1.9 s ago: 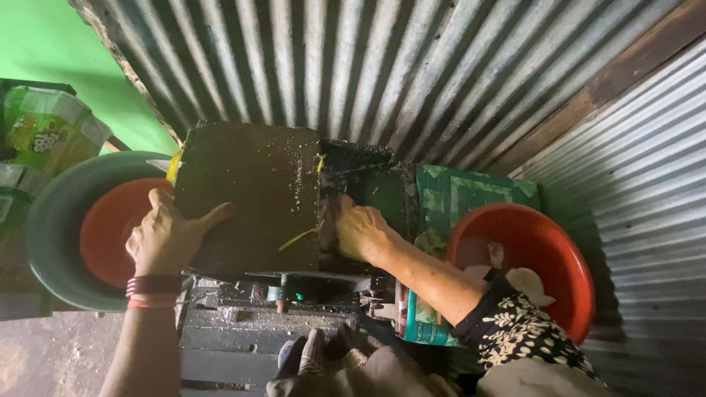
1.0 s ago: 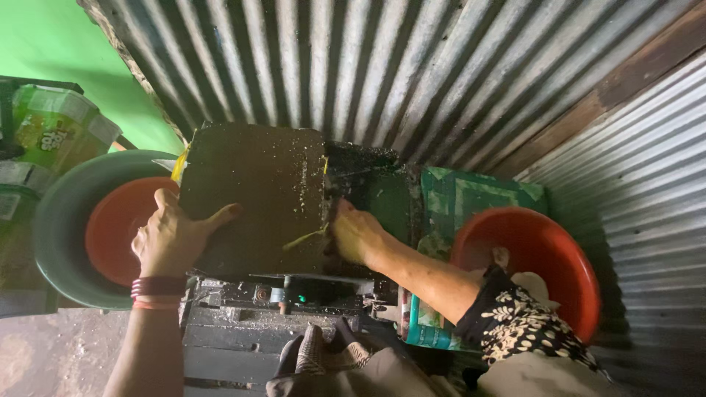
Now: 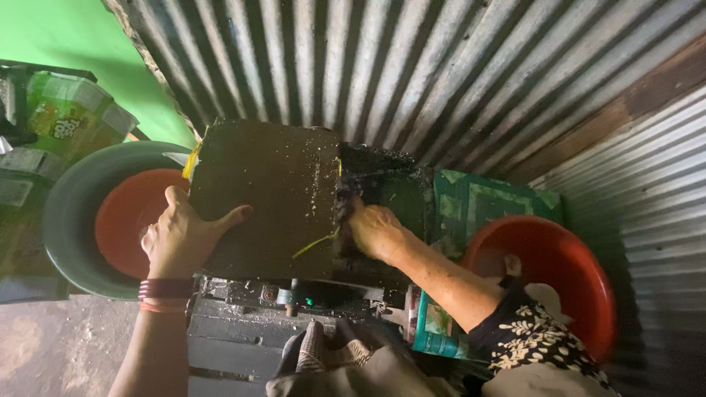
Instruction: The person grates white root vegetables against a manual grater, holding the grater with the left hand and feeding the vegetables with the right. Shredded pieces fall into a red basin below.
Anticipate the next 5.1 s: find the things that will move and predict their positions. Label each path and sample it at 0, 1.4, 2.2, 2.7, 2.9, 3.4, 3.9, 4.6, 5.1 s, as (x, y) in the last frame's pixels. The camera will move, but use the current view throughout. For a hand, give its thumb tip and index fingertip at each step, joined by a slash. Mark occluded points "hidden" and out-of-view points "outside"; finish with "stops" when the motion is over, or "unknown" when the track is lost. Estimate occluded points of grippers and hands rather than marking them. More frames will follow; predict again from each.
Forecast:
white root vegetable piece: hidden hidden hidden hidden hidden (494, 309) (435, 209) (349, 201) (347, 204)
right hand: (362, 227)/(359, 215) (359, 233)/(357, 230) (363, 234)/(363, 233) (357, 239)/(354, 237) (351, 238)/(346, 240) (498, 268)/(498, 257) (459, 224)/(446, 188) (372, 214)/(367, 211) (365, 211)/(363, 212)

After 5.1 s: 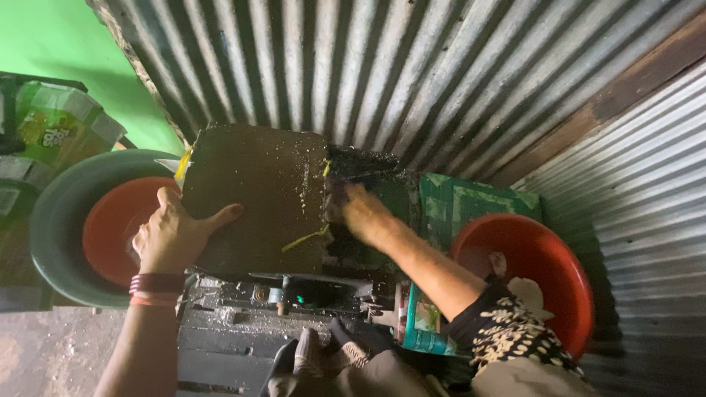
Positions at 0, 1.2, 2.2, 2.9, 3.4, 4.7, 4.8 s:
white root vegetable piece: (338, 205) (337, 206) (344, 237) (341, 230) stops
left hand: (238, 211)/(176, 203) (240, 212)/(177, 203) (243, 206)/(179, 197) (228, 205)/(185, 204) (229, 206)/(185, 203) (361, 384)/(366, 377) (349, 354)/(356, 342)
right hand: (355, 212)/(353, 213) (352, 212)/(349, 207) (369, 238)/(365, 232) (363, 237)/(362, 235) (358, 239)/(358, 237) (363, 232)/(361, 227) (362, 231)/(361, 229)

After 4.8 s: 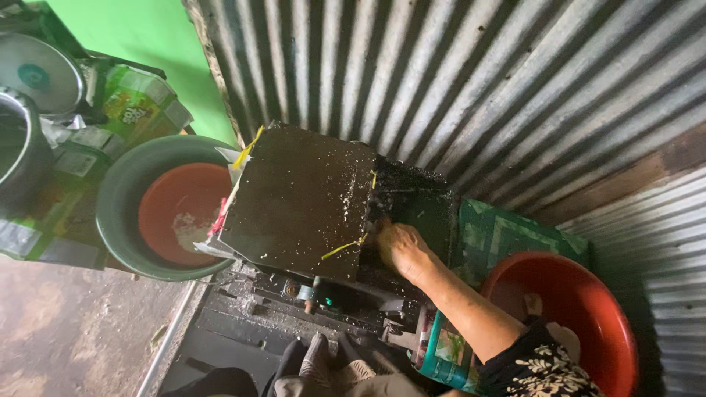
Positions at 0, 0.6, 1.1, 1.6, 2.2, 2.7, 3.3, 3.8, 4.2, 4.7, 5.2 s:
white root vegetable piece: hidden hidden hidden hidden (530, 263) (384, 211) (379, 211) (379, 216) (376, 213) (373, 221) (372, 223)
left hand: (380, 365)/(387, 355) (414, 352)/(433, 327) (308, 234)/(307, 193) (282, 204)/(247, 167) (239, 202)/(206, 170) (280, 194)/(234, 158) (285, 196)/(240, 164) stops
right hand: (392, 243)/(392, 241) (404, 232)/(409, 214) (515, 313)/(512, 310) (535, 334)/(534, 333) (526, 281)/(545, 258) (408, 223)/(404, 222) (393, 216)/(395, 208) (395, 227)/(396, 220) (394, 218)/(398, 213) (384, 227)/(383, 211) (388, 238)/(391, 229)

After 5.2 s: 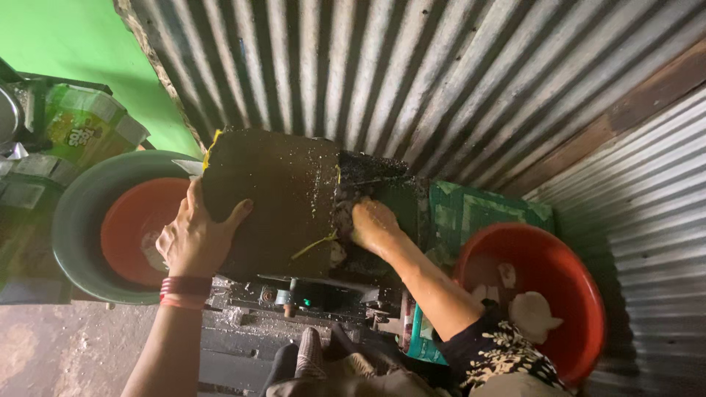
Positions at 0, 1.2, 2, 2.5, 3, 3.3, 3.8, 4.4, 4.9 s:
white root vegetable piece: (485, 294) hidden hidden hidden hidden hidden hidden (468, 229) (352, 229)
right hand: (363, 230)/(364, 222) (371, 230)/(368, 227) (364, 224)/(357, 221) (363, 220)/(363, 221) (360, 226)/(356, 228) (352, 229)/(349, 229) (470, 254)/(470, 244) (495, 238)/(489, 206) (367, 243)/(360, 220)

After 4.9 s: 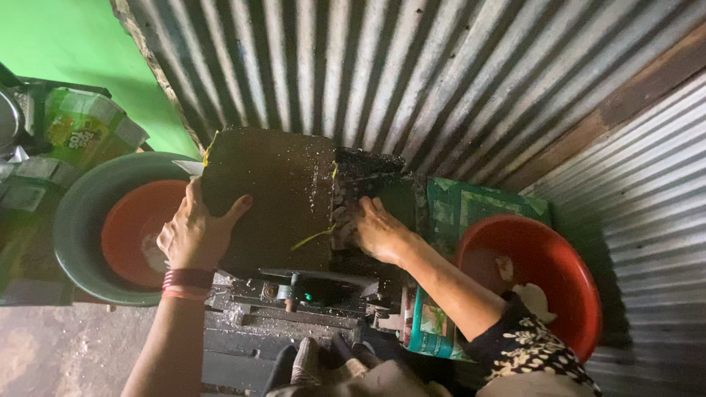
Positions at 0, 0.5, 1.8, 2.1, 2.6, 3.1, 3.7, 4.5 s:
right hand: (364, 236)/(357, 213) (367, 252)/(378, 247) (368, 232)/(364, 216) (363, 236)/(362, 225) (359, 240)/(356, 232) (358, 234)/(353, 225) (343, 230)/(346, 215) (364, 231)/(362, 230)

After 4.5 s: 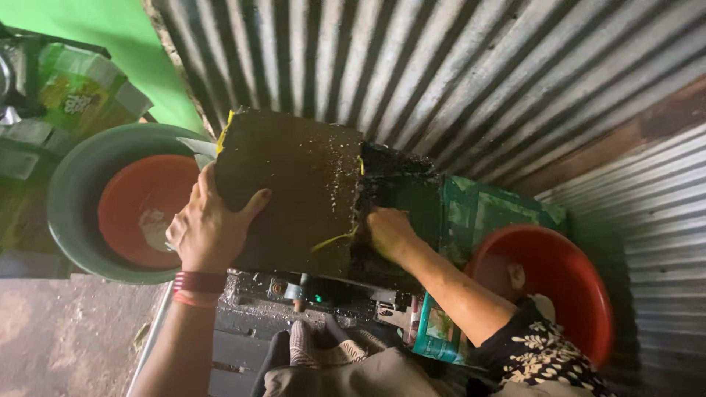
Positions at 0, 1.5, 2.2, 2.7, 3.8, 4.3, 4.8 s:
curved white root vegetable piece: (543, 308) (538, 282) (368, 213) (360, 212) stops
right hand: (377, 231)/(375, 230) (546, 278)/(542, 259) (363, 220)/(377, 216) (381, 215)/(376, 191) (372, 222)/(376, 206) (368, 218)/(385, 212) (371, 219)/(378, 212)

